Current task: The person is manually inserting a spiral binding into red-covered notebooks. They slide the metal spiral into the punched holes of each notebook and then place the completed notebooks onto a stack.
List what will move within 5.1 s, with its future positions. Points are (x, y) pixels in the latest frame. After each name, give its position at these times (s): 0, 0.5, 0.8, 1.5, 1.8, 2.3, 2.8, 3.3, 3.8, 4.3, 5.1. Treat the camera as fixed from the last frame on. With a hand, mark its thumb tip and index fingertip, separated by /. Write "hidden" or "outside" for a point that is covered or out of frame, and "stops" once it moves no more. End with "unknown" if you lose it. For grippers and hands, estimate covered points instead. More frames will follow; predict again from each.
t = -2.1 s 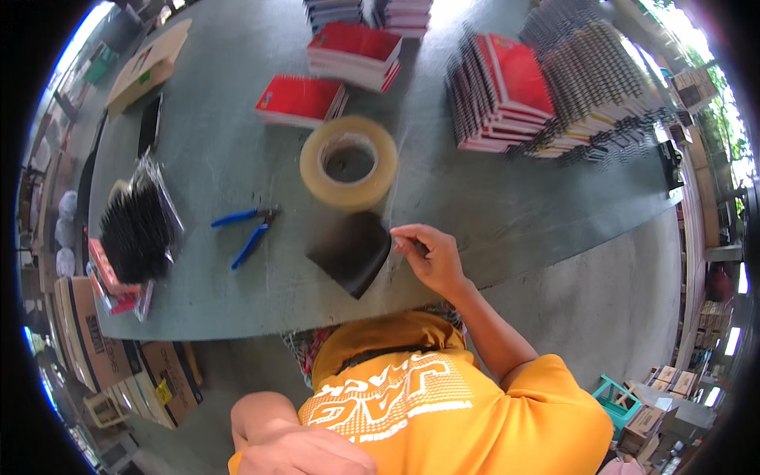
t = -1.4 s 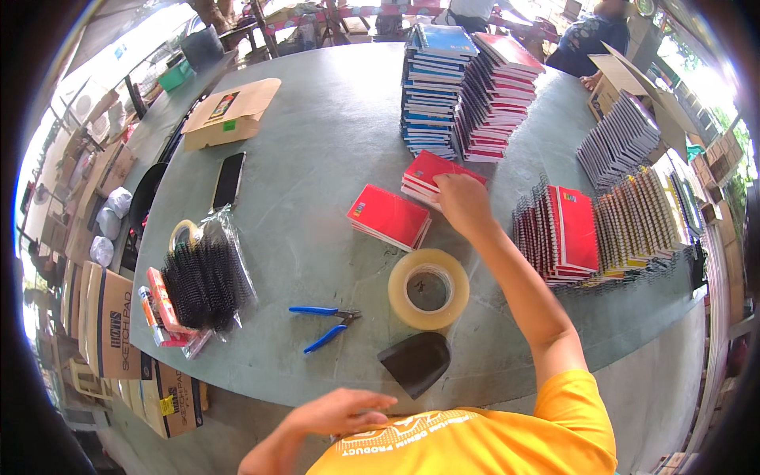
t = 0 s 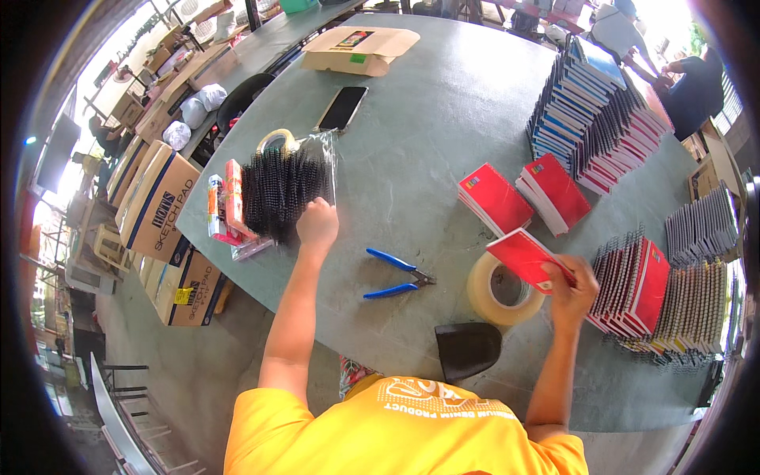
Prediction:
red notebook: (526, 258) (517, 272) (510, 274) (503, 338) (527, 252) (528, 253) (524, 259) (513, 273) (502, 252) (497, 258) (516, 258)
black rubber pad: (468, 349) (468, 349) (468, 349) (468, 349) (468, 349) (468, 349) (468, 349) (468, 349) (468, 349) (467, 355) (494, 246)
black spiral coil: hidden (377, 177) (403, 189) (436, 207) (459, 217) (468, 239) (470, 233) (466, 244) (469, 235) (439, 230) hidden
left hand: (329, 207)/(320, 213) (363, 183)/(357, 183) (407, 186)/(412, 169) (429, 210)/(429, 206) (451, 225)/(452, 216) (476, 245)/(474, 237) (479, 230)/(473, 221) (459, 234)/(460, 228) (468, 242)/(464, 229) (468, 343)/(485, 317) (480, 232)/(500, 209)
right hand: (543, 265)/(552, 259) (536, 275)/(541, 269) (515, 273)/(516, 264) (510, 314)/(510, 305) (503, 244)/(499, 237) (491, 242)/(499, 236) (482, 243)/(489, 238) (480, 239)/(486, 230) (519, 259)/(524, 243) (509, 261)/(511, 242) (519, 265)/(520, 246)

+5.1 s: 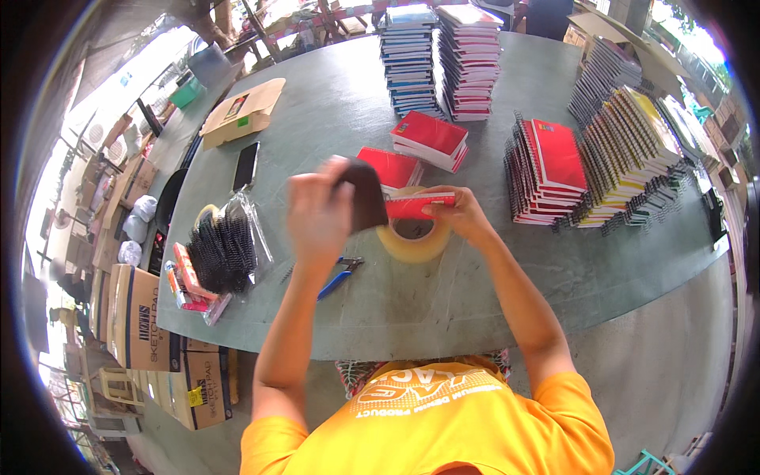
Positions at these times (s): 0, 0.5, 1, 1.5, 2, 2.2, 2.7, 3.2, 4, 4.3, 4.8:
red notebook: (416, 207) (425, 208) (433, 204) (413, 209) (415, 210) (423, 209) (449, 211) (435, 208) (553, 148) stops
black rubber pad: (362, 198) (375, 174) (403, 214) (428, 291) (417, 297) stops
black spiral coil: hidden hidden hidden (399, 206) (412, 201) (425, 200) (451, 207) (446, 202) (533, 148) stops
left hand: (358, 198)/(360, 171) (367, 175)/(361, 145) (388, 211)/(394, 185) (431, 276)/(433, 258) (402, 208)/(402, 188) (410, 207)/(408, 193) (443, 211)/(448, 198) (443, 196)/(445, 179) (329, 226)/(324, 222) (306, 248)/(303, 245) (402, 241)/(402, 228)
right hand: (422, 211)/(415, 196) (425, 219)/(417, 204) (423, 218)/(411, 204) (421, 217)/(410, 204) (430, 207)/(422, 197) (437, 206)/(430, 196) (443, 220)/(438, 211) (458, 215)/(449, 198) (465, 147)/(468, 127) (423, 159)/(418, 141) (443, 143)/(434, 129)

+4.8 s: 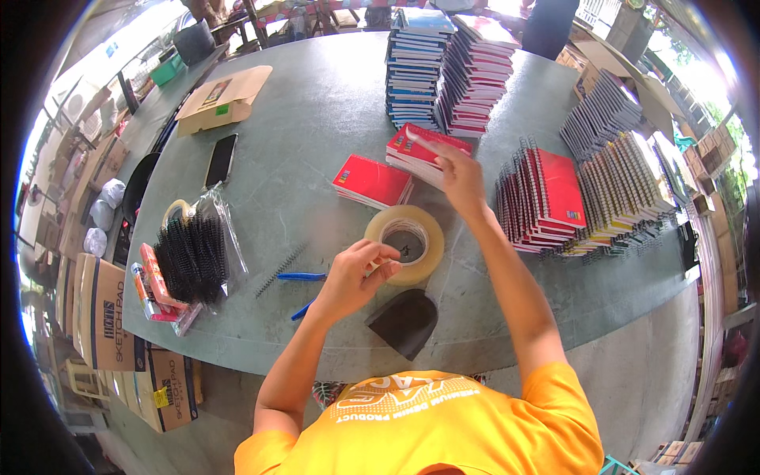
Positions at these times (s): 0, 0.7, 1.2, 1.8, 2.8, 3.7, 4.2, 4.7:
red notebook: (427, 147) (417, 234) (394, 223) (393, 229) (404, 232) (412, 231) (413, 234) (406, 236)
black rubber pad: (404, 322) (404, 322) (404, 322) (404, 322) (404, 322) (404, 322) (404, 322) (336, 246)
black spiral coil: (279, 272) (279, 272) (295, 241) (307, 246) (329, 240) (351, 236) (339, 237) (344, 227)
left hand: (393, 266)/(392, 252) (338, 235)/(333, 220) (304, 252)/(301, 236) (307, 216)/(293, 207) (349, 250)/(336, 219) (360, 232)/(352, 222) (382, 274)/(372, 260) (320, 250)/(299, 209)
right hand: (439, 161)/(431, 145) (405, 236)/(404, 224) (388, 225)/(395, 218) (381, 222)/(380, 218) (369, 232)/(385, 225) (374, 234)/(379, 228) (371, 230)/(371, 217) (416, 239)/(413, 222)

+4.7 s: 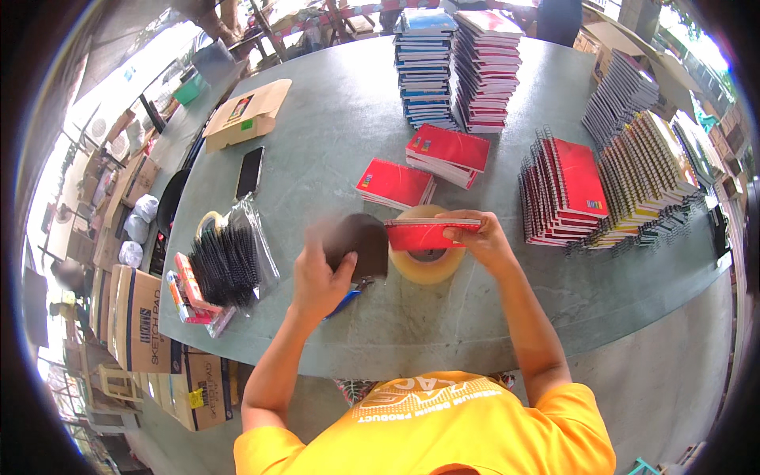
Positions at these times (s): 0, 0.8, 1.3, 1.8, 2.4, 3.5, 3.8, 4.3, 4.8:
red notebook: (430, 234) (433, 232) (443, 232) (457, 235) (434, 237) (462, 235) (459, 240) (451, 188) (581, 155)
black rubber pad: (357, 246) (401, 272) (418, 270) (434, 261) (445, 332) stops
black spiral coil: (363, 229) (366, 217) (394, 221) (405, 229) (418, 238) (465, 231) (461, 213) (452, 181) (557, 153)
left hand: (345, 250)/(322, 213) (389, 253)/(393, 235) (412, 257)/(423, 236) (424, 246)/(428, 224) (442, 308)/(448, 288) (462, 241)/(466, 224) (452, 239)/(461, 232) (418, 229)/(418, 200) (452, 277)/(459, 242)
right hand: (439, 237)/(436, 220) (434, 244)/(424, 231) (436, 245)/(424, 229) (438, 249)/(423, 231) (432, 246)/(425, 230) (454, 242)/(452, 230) (456, 244)/(453, 230) (485, 201)/(510, 169) (592, 161)/(595, 141)

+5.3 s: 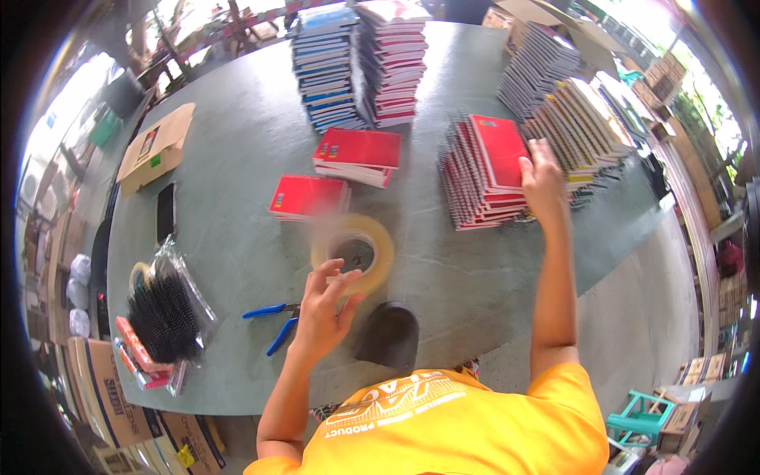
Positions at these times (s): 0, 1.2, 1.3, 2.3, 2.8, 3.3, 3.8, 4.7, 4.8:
red notebook: (359, 147) (360, 235) (357, 237) (355, 237) (358, 245) (357, 234) stops
black spiral coil: hidden hidden hidden hidden (238, 202) (252, 259) (299, 256) (297, 252) (297, 251)
left hand: (357, 297)/(356, 274) (328, 254)/(321, 244) (329, 255)/(322, 247) (212, 278)/(212, 271) (247, 207)/(232, 199) (250, 245)/(249, 236) (301, 262)/(301, 254) (333, 286)/(323, 278) (381, 326)/(372, 308)
right hand: (529, 157)/(537, 133) (372, 232)/(374, 218) (371, 236)/(372, 221) (338, 239)/(334, 232) (329, 263)/(325, 258) (333, 237)/(324, 233) (323, 248)/(318, 241) (307, 248)/(307, 238) (309, 246)/(309, 233)

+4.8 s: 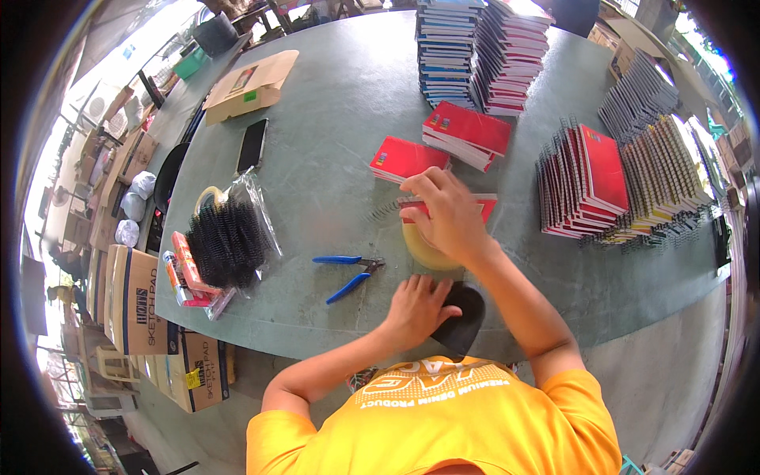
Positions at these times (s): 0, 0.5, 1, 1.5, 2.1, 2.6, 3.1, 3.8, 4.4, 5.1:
red notebook: (451, 209) (447, 207) (453, 211) (454, 214) (459, 215) (467, 216) (477, 217) (461, 217) (460, 220) (439, 216)
black rubber pad: (461, 318) (392, 194) (391, 201) (416, 222) (431, 200) (446, 210) (467, 210) (445, 301) stops
black spiral coil: (392, 208) (403, 205) (413, 203) hidden hidden hidden hidden (467, 216) (478, 222) (446, 206)
left hand: (446, 304)/(444, 284) (369, 198)/(365, 160) (362, 192)/(359, 166) (400, 209)/(410, 184) (407, 184)/(418, 158) (425, 187)/(430, 160) (455, 192)/(461, 171) (451, 217)/(456, 195) (475, 228)/(490, 219) (410, 226)/(414, 207)
right hand: (405, 206)/(409, 193) (459, 211)/(453, 198) (468, 215)/(461, 204) (467, 209)/(463, 198) (469, 218)/(464, 207) (466, 216)/(463, 198) (461, 222)/(454, 208) (463, 225)/(457, 210) (467, 232)/(458, 222) (479, 215)/(501, 185)

